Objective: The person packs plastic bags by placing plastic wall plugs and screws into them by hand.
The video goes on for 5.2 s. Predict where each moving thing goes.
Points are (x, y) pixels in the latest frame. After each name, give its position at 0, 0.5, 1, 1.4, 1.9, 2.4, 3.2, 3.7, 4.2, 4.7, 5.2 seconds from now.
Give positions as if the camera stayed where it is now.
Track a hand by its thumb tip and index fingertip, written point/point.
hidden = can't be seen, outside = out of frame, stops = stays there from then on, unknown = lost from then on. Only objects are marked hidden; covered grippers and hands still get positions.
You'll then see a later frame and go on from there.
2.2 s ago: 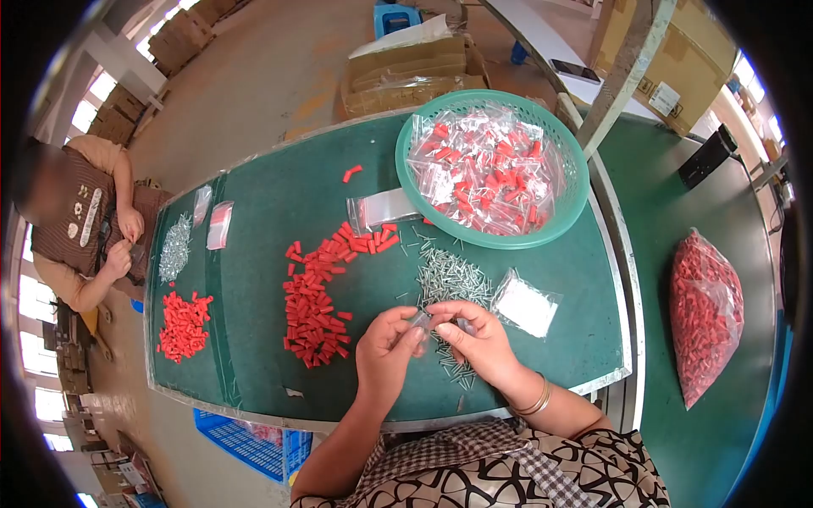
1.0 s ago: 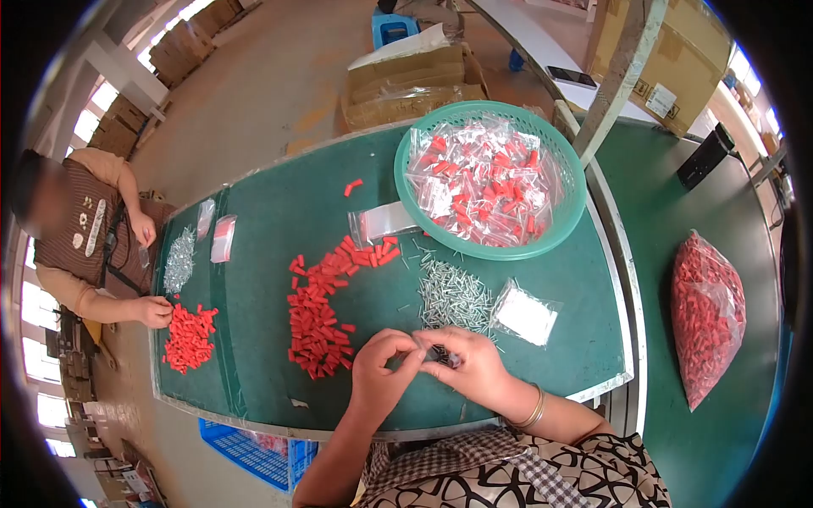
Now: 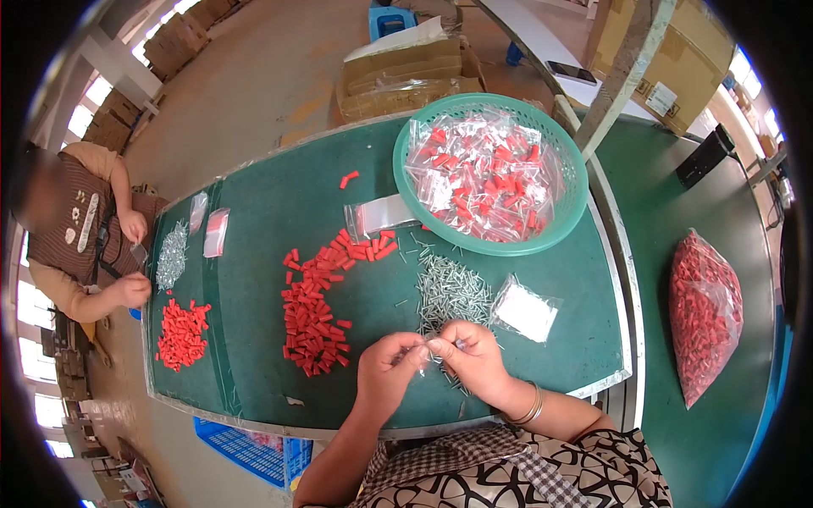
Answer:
small clear plastic bag: (426, 356) (419, 351) (417, 328) (422, 337) (420, 346) (430, 349) (431, 345) (432, 346) (430, 347) (434, 345) (435, 352)
red plastic wall plugs: hidden hidden hidden hidden hidden hidden hidden hidden hidden (407, 347) (438, 358)
left hand: (421, 351)/(422, 344) (410, 347)/(408, 340) (419, 347)/(412, 345) (420, 342)/(412, 327) (405, 347)/(396, 302) (383, 329)/(381, 307) (358, 279)/(358, 270) (366, 295)/(369, 284) (349, 278)/(351, 268) (415, 353)/(419, 331) (392, 309)/(395, 298)
right hand: (432, 342)/(435, 351) (429, 350)/(428, 349) (429, 348)/(437, 348) (432, 344)/(442, 347) (422, 371)/(412, 323) (422, 377)/(421, 332) (422, 372)/(423, 328) (423, 375)/(423, 332) (423, 374)/(424, 331) (423, 368)/(424, 328) (426, 378)/(426, 335)

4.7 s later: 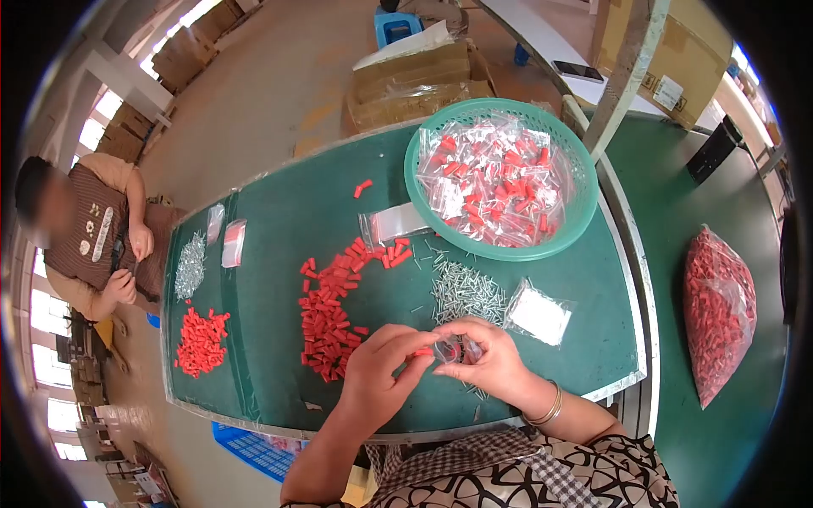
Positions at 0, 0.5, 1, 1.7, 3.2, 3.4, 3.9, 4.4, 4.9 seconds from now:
red plastic wall plugs: (420, 353) (452, 363) (454, 361) (457, 367) (456, 355) (457, 353) (444, 356) (443, 355) (447, 365)
left hand: (429, 359)/(432, 337) (407, 316)/(409, 306) (410, 268)/(408, 267) (427, 266)/(423, 262) (439, 357)/(448, 339) (438, 361)/(439, 347) (423, 362)/(425, 353) (436, 359)/(433, 347) (436, 358)/(433, 351)
right hand: (437, 373)/(438, 334) (440, 383)/(440, 340) (441, 384)/(439, 344) (442, 393)/(439, 351) (443, 371)/(443, 334) (443, 371)/(444, 331) (448, 354)/(447, 344) (451, 351)/(450, 343) (449, 357)/(453, 354)

